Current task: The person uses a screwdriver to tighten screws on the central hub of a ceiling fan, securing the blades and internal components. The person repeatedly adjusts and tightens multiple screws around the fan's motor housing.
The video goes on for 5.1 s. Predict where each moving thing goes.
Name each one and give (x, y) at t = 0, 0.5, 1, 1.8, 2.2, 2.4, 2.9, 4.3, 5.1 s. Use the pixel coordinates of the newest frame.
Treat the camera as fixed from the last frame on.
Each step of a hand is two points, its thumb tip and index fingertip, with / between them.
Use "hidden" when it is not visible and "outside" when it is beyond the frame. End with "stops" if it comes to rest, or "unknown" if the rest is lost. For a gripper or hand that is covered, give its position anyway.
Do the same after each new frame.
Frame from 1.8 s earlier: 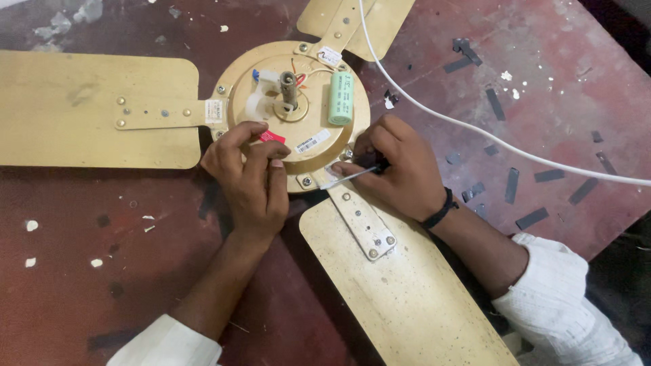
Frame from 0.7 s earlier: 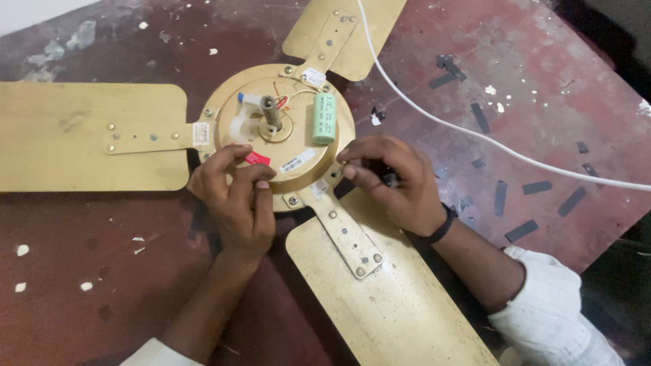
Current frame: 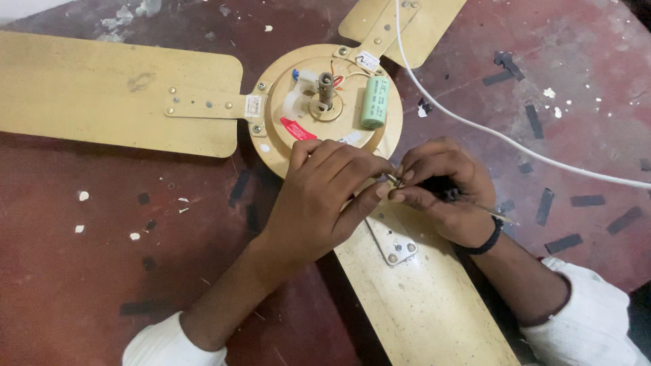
black-handled screwdriver: (460, 198) (426, 214) (440, 211) (436, 216) (427, 212) (439, 193) (455, 171) (428, 110) (496, 153)
small silver screw: (393, 180) (394, 185) (395, 190) (394, 194) (379, 182) (267, 196) (173, 215) (202, 211) (202, 211)
left hand: (388, 191)/(385, 170) (391, 202)/(379, 183) (390, 204)/(385, 187) (397, 206)/(387, 186) (379, 200)/(369, 179) (271, 204)/(261, 189) (174, 222)/(163, 209) (335, 197)/(346, 171) (321, 196)/(329, 189)
right hand: (396, 193)/(412, 179) (381, 209)/(399, 190) (390, 205)/(407, 187) (392, 201)/(408, 189) (388, 198)/(396, 181) (398, 178)/(409, 165) (414, 154)/(431, 149) (433, 130)/(433, 103) (501, 161)/(500, 147)

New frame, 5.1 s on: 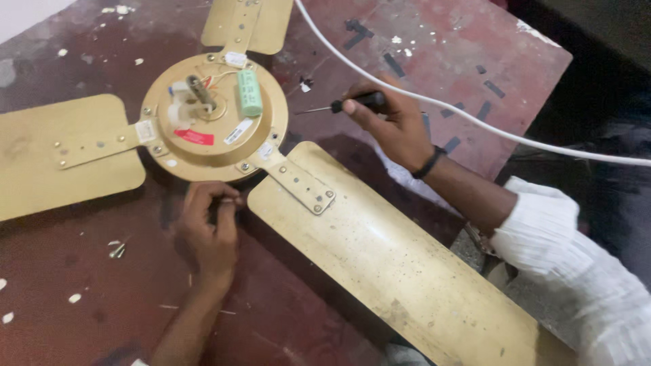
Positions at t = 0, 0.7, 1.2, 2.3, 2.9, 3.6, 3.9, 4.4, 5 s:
black-handled screwdriver: (344, 105) (318, 151) (320, 152) (307, 147) (312, 161) (309, 162) (306, 157) (301, 159) (295, 161)
left hand: (228, 197)/(232, 188) (274, 207)/(276, 179) (277, 201)/(280, 173) (280, 203)/(281, 173) (285, 201)/(287, 176) (284, 205)/(287, 181) (284, 205)/(287, 180) (287, 207)/(290, 184) (291, 211)/(292, 185)
right hand: (348, 109)/(347, 99) (313, 149)/(324, 134) (307, 148)/(325, 134) (291, 144)/(310, 138) (309, 161)/(333, 152) (316, 164)/(323, 151) (308, 161)/(307, 150) (335, 57)/(341, 127) (305, 138)/(347, 146)

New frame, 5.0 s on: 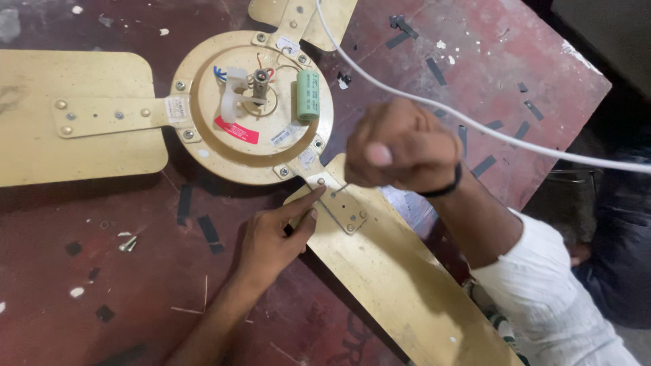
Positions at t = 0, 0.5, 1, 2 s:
right hand: (386, 155)/(417, 166) (380, 100)/(363, 154) (430, 127)/(390, 180) (366, 150)/(380, 182)

